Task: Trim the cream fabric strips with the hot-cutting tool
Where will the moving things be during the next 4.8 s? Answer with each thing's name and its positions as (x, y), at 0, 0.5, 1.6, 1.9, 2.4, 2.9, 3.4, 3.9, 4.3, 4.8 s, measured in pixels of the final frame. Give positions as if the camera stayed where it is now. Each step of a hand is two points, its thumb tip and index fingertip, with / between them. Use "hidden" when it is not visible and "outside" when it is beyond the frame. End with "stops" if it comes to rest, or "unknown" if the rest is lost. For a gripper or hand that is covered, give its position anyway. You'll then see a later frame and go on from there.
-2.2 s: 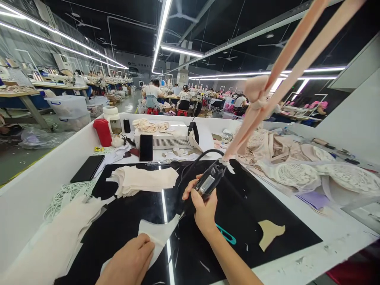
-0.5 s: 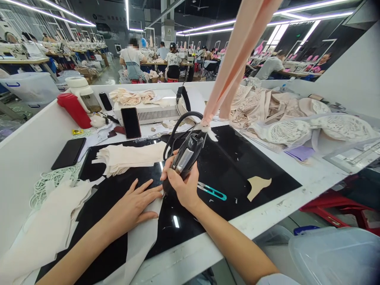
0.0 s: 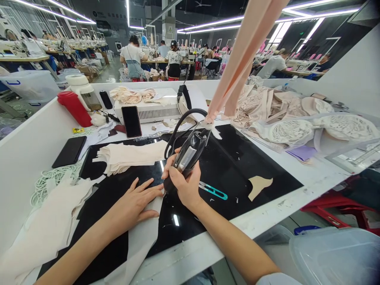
black hot-cutting tool: (188, 158) (188, 162) (189, 167) (189, 167) (193, 170) (186, 171) (195, 176) (191, 175) (179, 165) (164, 156)
cream fabric strip: (142, 236) (142, 236) (142, 237) (143, 237) (136, 232) (135, 221) (134, 232) (133, 233) (132, 236) (130, 237)
left hand: (157, 213)/(163, 198) (156, 214)/(164, 196) (156, 217)/(168, 190) (156, 215)/(166, 190) (132, 228)/(152, 220) (130, 208)/(149, 198) (139, 203)/(152, 196) (138, 206)/(152, 200) stops
right hand: (166, 166)/(177, 156) (163, 174)/(175, 160) (166, 181)/(174, 165) (164, 181)/(172, 165) (172, 185)/(179, 165) (166, 185)/(172, 166) (178, 188)/(182, 168) (177, 187)/(182, 167) (165, 168)/(174, 155) (150, 160)/(160, 149)

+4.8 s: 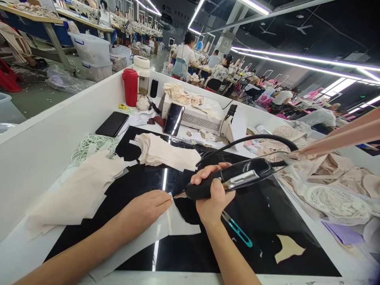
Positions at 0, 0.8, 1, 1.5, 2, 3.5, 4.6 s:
black hot-cutting tool: (229, 179) (231, 180) (229, 180) (225, 179) (229, 184) (223, 184) (246, 205)
cream fabric strip: (145, 235) (146, 235) (147, 234) (146, 234) (144, 235) (150, 231) (145, 224)
left hand: (162, 205)/(174, 205) (162, 206)/(173, 205) (162, 206)/(173, 205) (161, 205)/(174, 205) (159, 205)/(172, 207) (163, 215)/(174, 217) (172, 223)/(181, 226)
right hand: (212, 175)/(220, 166) (214, 177)/(223, 169) (213, 177)/(221, 169) (210, 176)/(220, 168) (216, 186)/(222, 175) (217, 193)/(224, 180) (246, 219)/(251, 201)

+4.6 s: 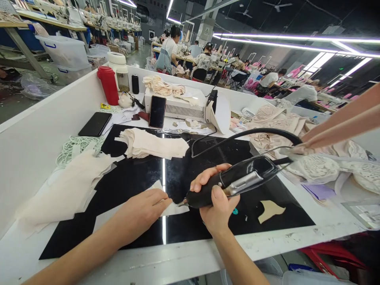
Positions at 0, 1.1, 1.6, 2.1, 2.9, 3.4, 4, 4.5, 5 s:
black hot-cutting tool: (232, 181) (232, 178) (224, 176) (215, 171) (221, 160) (271, 166) stops
cream fabric strip: (137, 210) (133, 212) (134, 211) (131, 210) hidden hidden (149, 185) (150, 149) (160, 146)
right hand: (213, 183)/(219, 169) (207, 183)/(215, 169) (203, 179)/(211, 167) (196, 174)/(204, 163) (202, 165)/(212, 152) unknown

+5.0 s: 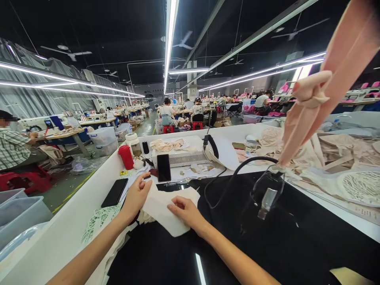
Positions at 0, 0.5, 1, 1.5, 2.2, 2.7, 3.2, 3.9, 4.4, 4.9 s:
cream fabric strip: hidden hidden hidden hidden (93, 262) (94, 263) (97, 260) (99, 262) (112, 263) (141, 264)
left hand: (153, 181)/(151, 175) (148, 190)/(147, 187) (123, 206)/(124, 203) (101, 240)/(103, 240) (97, 240)/(92, 235) (97, 237)/(93, 233) (95, 242)/(92, 238) (91, 248)/(93, 243) (110, 236)/(114, 237) (147, 228)/(145, 240)
right hand: (167, 205)/(171, 210) (184, 193)/(181, 189) (173, 205)/(167, 204) (169, 212)/(164, 214) (171, 214)/(165, 219) (170, 213)/(163, 216) (170, 213)/(164, 217) (172, 213)/(166, 218) (172, 213)/(166, 219) (173, 214)/(169, 220)

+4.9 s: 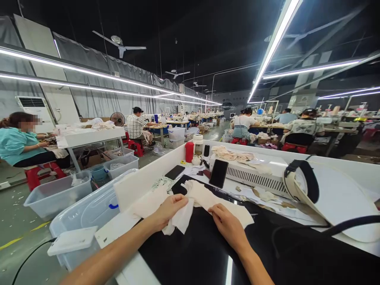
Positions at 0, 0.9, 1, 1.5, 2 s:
cream fabric strip: (180, 216) (193, 231) (194, 229) (191, 226) (188, 217)
left hand: (191, 198)/(187, 206) (203, 209)/(199, 216) (202, 209)/(198, 215) (196, 201)/(196, 208) (193, 197)/(192, 203)
right hand: (214, 211)/(208, 213) (214, 215)/(208, 215) (213, 216)/(207, 216) (209, 204)/(197, 209) (187, 220)/(196, 232)

